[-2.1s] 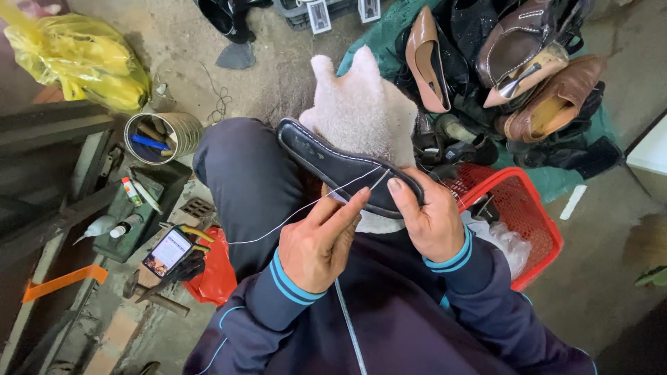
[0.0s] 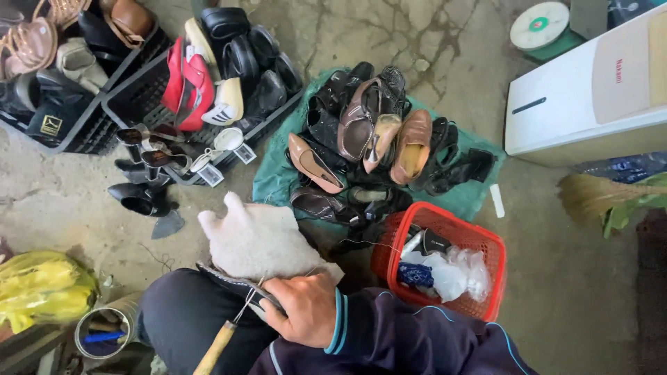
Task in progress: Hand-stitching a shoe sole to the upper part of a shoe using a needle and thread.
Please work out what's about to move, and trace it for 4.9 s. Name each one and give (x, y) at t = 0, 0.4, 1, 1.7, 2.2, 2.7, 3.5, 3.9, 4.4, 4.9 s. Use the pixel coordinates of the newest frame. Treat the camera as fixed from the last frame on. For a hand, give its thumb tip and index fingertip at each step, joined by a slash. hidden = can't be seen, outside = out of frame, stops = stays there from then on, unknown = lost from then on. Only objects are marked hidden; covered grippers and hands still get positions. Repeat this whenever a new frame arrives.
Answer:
black shoe sole with white stitching: (245, 289) (244, 286) (250, 296) (232, 317) (231, 319) (223, 317) (251, 292) (250, 289) stops
wooden-handled stitching awl: (221, 342) (221, 342) (217, 341) (230, 329) (231, 328) outside (251, 354) (223, 336) (255, 332) (251, 369)
white thread: (253, 295) (253, 295) (253, 295) (211, 326) (211, 323) (201, 341) (217, 331) outside (228, 306) (238, 319)
right hand: (262, 299)/(271, 296) (260, 298)/(268, 290) (245, 328)/(269, 305) (266, 322)/(269, 322) (264, 313)/(246, 307) (273, 342)/(279, 344) (279, 305)/(278, 289) (279, 300)/(283, 295) (283, 293)/(290, 293) (284, 296)/(290, 290)

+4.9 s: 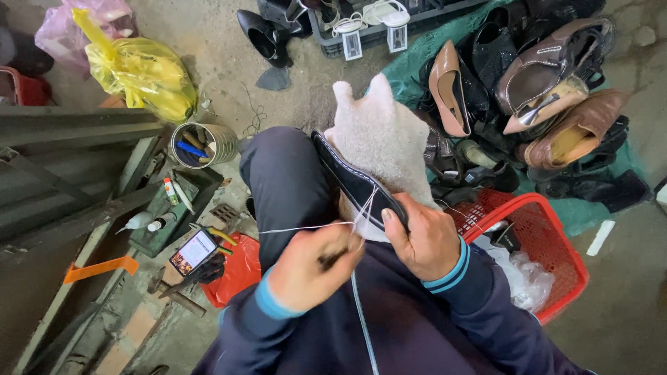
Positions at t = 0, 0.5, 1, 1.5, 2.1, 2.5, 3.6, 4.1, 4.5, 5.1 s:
black shoe sole with white stitching: (360, 185) (358, 187) (359, 185) (360, 185) (364, 180) (372, 180) (366, 179) (355, 175) (354, 174) (341, 195)
wooden-handled stitching awl: (331, 258) (165, 295) (368, 250) (380, 257) (390, 244) (347, 193) (388, 192) (362, 190) (361, 191) (340, 191)
white thread: (360, 214) (300, 219) (366, 198) (381, 199) (296, 229) (368, 191) (352, 188) stops
left hand: (352, 251)/(348, 257) (174, 294)/(165, 286) (373, 224)/(376, 212) (378, 224)/(380, 205) (386, 218)/(392, 196) (340, 221)/(345, 191) (369, 216)/(386, 194) (331, 211)/(360, 193) (336, 202)/(369, 185) (333, 200)/(336, 195)
right hand: (387, 213)/(391, 211) (379, 220)/(391, 202) (396, 234)/(401, 214) (428, 233)/(429, 194) (398, 217)/(400, 203) (415, 191)/(412, 204) (413, 190)/(405, 198) (377, 198)/(380, 191) (370, 198)/(375, 192) (377, 180)/(378, 162)

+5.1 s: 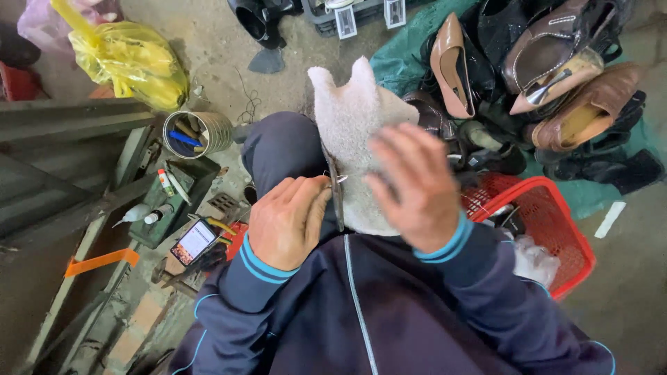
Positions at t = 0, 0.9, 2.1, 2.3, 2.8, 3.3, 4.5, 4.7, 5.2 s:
black shoe sole with white stitching: (335, 185) (325, 192) (353, 186) (352, 175) (342, 186) (329, 190) (356, 169) (357, 164) (364, 165)
wooden-handled stitching awl: (333, 181) (258, 217) (341, 249) (338, 204) (220, 263) (222, 256) (363, 227) (396, 220) (372, 177)
white thread: (342, 179) (316, 194) (341, 204) (348, 183) (301, 212) (307, 206) (285, 223) (284, 224) (331, 187)
left hand: (325, 191)/(330, 185) (292, 217)/(254, 227) (348, 234)/(341, 245) (338, 191)/(331, 197) (223, 277)/(229, 270) (231, 245)/(225, 231) (388, 205)/(388, 180) (384, 201)/(392, 174) (354, 207)/(365, 183)
right hand: (372, 168)/(373, 149) (361, 197)/(351, 167) (370, 206)/(373, 197) (375, 207)/(384, 207) (344, 232)/(366, 203) (424, 162)/(426, 156) (399, 208)/(408, 194) (403, 193)/(405, 194) (425, 173)/(414, 185)

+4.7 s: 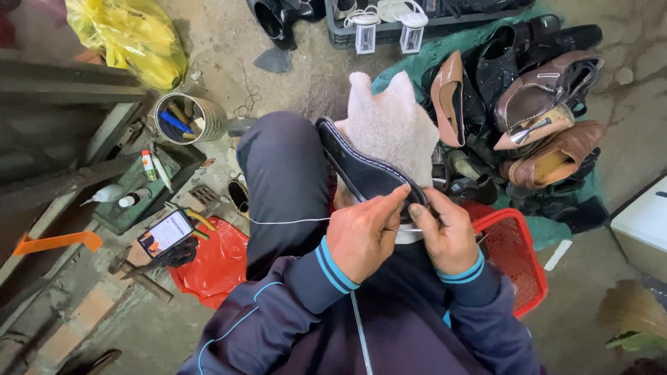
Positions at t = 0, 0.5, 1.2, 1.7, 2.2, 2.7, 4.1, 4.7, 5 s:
black shoe sole with white stitching: (370, 172) (376, 174) (372, 171) (368, 177) (369, 174) (350, 193) (343, 197) (350, 193) (359, 190)
wooden-handled stitching awl: (404, 230) (390, 186) (405, 188) (370, 188) (358, 188) (345, 189) (285, 225) (319, 235) (345, 235)
white thread: (292, 221) (345, 190) (345, 190) (345, 190) (345, 190) (345, 190) (327, 190) (345, 203) (357, 205)
left hand: (394, 210)/(405, 186) (368, 212)/(383, 190) (379, 212)/(399, 192) (334, 206)/(368, 188) (340, 197)/(365, 182) (337, 195)/(340, 191) (313, 213)/(312, 217) (343, 226)/(339, 232) (349, 217)/(336, 237)
right hand: (409, 205)/(409, 207) (433, 189)/(418, 199) (432, 189)/(418, 194) (381, 195)/(384, 188) (377, 195)/(378, 189) (370, 194)/(372, 193) (338, 237)/(357, 199) (358, 220)/(374, 219) (375, 222)/(391, 228)

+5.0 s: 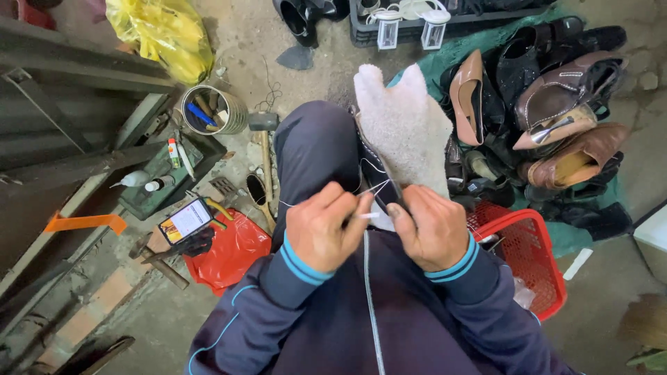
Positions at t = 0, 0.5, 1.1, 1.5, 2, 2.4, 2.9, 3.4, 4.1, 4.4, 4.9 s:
black shoe sole with white stitching: (377, 175) (390, 162) (394, 168) (392, 164) (434, 192) (425, 165) (387, 183) (387, 177) (383, 174) (379, 166) (383, 160)
wooden-handled stitching awl: (363, 216) (354, 225) (202, 203) (410, 232) (412, 241) (386, 224) hidden hidden (377, 225) (399, 227) (408, 237)
white thread: (375, 187) (393, 185) (337, 186) (420, 175) (477, 190) (458, 165) (402, 189) (412, 188) (410, 188) (405, 167) (322, 185)
left hand: (368, 198)/(354, 218) (361, 232)/(349, 235) (205, 216)/(203, 198) (412, 206)/(419, 195) (416, 216)/(425, 210) (401, 203)/(412, 203) (376, 232)/(405, 222) (375, 237)/(410, 215) (401, 214)/(402, 208) (403, 200)/(410, 179) (413, 201)/(418, 199)
right hand: (392, 207)/(407, 215) (429, 191)/(436, 211) (441, 192)/(456, 216) (434, 207)/(441, 217) (517, 163)/(502, 185) (506, 162)/(483, 183) (516, 151)/(531, 134) (430, 190)/(425, 193) (415, 221)/(419, 188) (421, 220)/(419, 197) (420, 220)/(420, 201)

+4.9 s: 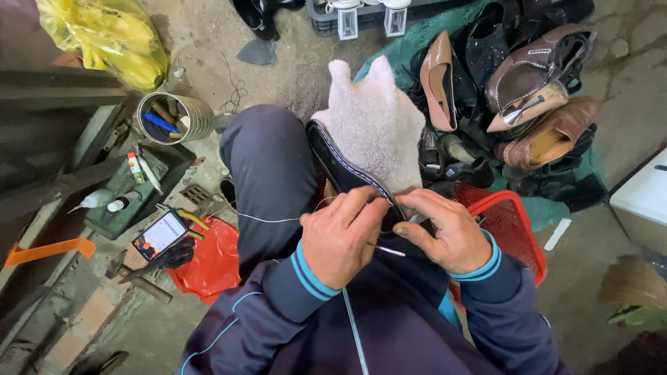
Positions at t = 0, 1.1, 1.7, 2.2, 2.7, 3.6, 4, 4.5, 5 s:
black shoe sole with white stitching: (349, 170) (367, 179) (360, 173) (360, 173) (344, 169) (327, 181) stops
wooden-handled stitching awl: (380, 248) (332, 209) (399, 194) (399, 192) (351, 185) (323, 184) (325, 186) (258, 201) (262, 217)
white thread: (273, 220) (377, 181) (360, 183) (360, 183) (360, 183) (360, 183) (359, 203) (311, 190) (329, 203)
left hand: (383, 210)/(388, 207) (336, 208)/(343, 189) (369, 221)/(389, 201) (368, 218)/(390, 198) (317, 204)/(348, 184) (317, 193)/(321, 187) (323, 195)/(323, 186) (295, 206)/(255, 211) (286, 203)/(283, 219)
right hand: (393, 227)/(392, 205) (417, 198)/(408, 206) (416, 191)/(405, 202) (417, 192)/(405, 202) (362, 189)/(367, 188) (386, 166)/(389, 145) (379, 207)/(366, 207) (357, 200)/(350, 163) (396, 265)/(388, 261)

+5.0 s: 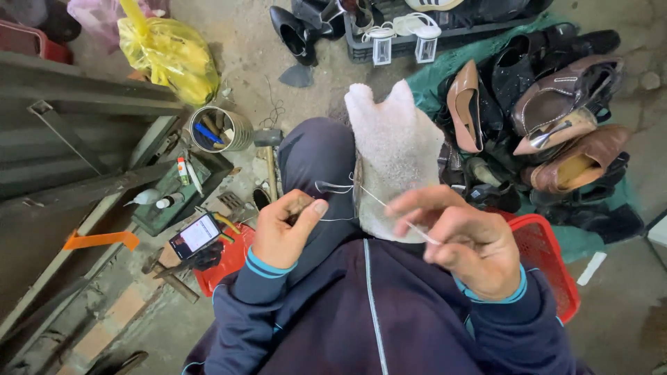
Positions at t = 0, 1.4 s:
black shoe sole with white stitching: (357, 187) (376, 172)
wooden-handled stitching awl: (297, 214) (381, 200)
white thread: (365, 192) (390, 186)
left hand: (319, 202)/(315, 218) (383, 196)/(381, 196)
right hand: (425, 249)/(416, 248) (400, 204)/(416, 218)

